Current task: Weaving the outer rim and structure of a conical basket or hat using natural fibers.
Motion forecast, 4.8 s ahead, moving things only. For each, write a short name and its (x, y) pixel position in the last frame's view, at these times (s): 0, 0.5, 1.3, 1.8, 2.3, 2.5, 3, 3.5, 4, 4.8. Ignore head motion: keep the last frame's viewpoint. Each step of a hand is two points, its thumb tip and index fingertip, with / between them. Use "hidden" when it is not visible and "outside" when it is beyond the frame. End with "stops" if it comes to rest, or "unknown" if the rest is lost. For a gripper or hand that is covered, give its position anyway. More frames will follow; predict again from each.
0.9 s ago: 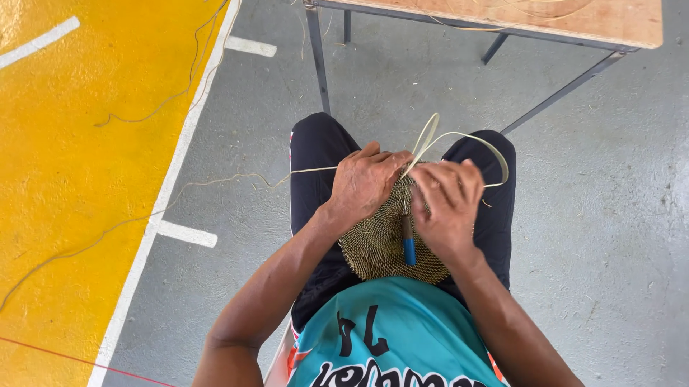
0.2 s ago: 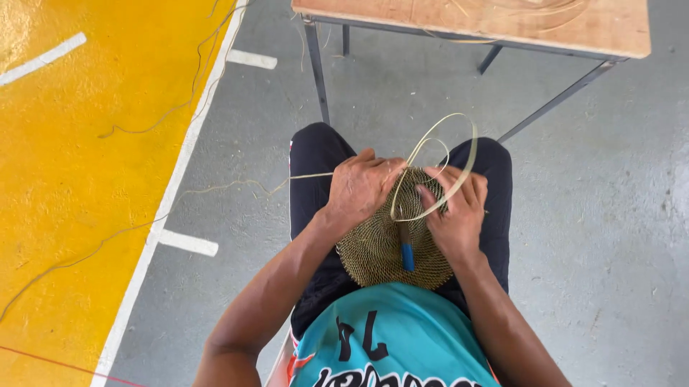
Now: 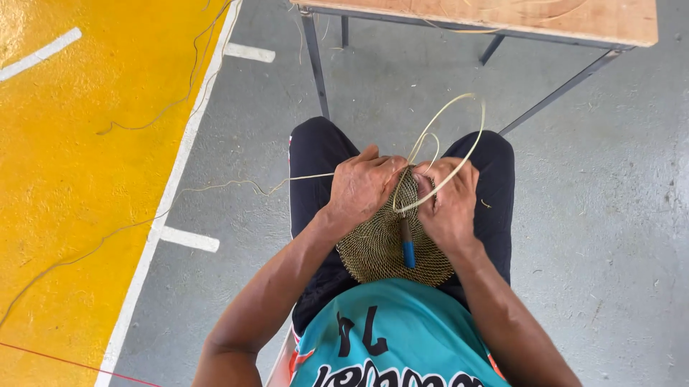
pale weaving fiber strip: (452, 118) (449, 113) (434, 191) (419, 253) (450, 90) (411, 108) (385, 119) (378, 208) (418, 151) (432, 157)
left hand: (403, 169)/(402, 163) (398, 173)/(411, 157) (397, 169)/(398, 160) (388, 165)/(398, 154) (393, 168)/(401, 155) (392, 165)/(398, 154) (392, 166)/(398, 147) (380, 168)/(395, 147) (385, 167)/(390, 148) (378, 170)/(386, 154)
right hand: (416, 177)/(418, 173) (427, 160)/(424, 153) (423, 329)/(401, 306) (405, 175)/(400, 164) (410, 167)/(411, 165) (412, 115)/(412, 117) (395, 173)/(398, 165) (361, 372)/(344, 369) (390, 131)/(388, 130) (398, 145)/(397, 141)

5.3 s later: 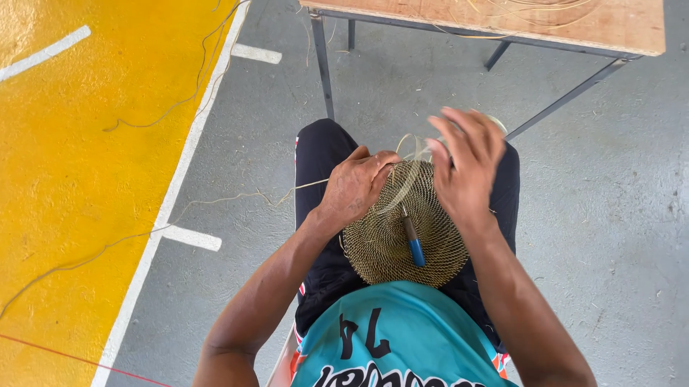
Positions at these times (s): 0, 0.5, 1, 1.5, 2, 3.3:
pale weaving fiber strip: (415, 161) (418, 134) (388, 191) (455, 94) (458, 99) (455, 51)
left hand: (391, 169)/(395, 157) (380, 168)/(393, 154) (385, 159)/(394, 149) (404, 167)/(406, 153) (406, 179)/(406, 168) (405, 171)/(408, 161)
right hand: (421, 147)/(419, 138) (381, 187)/(386, 176) (384, 283)/(387, 275) (419, 175)/(423, 164) (428, 171)/(429, 170) (437, 218)/(442, 193)

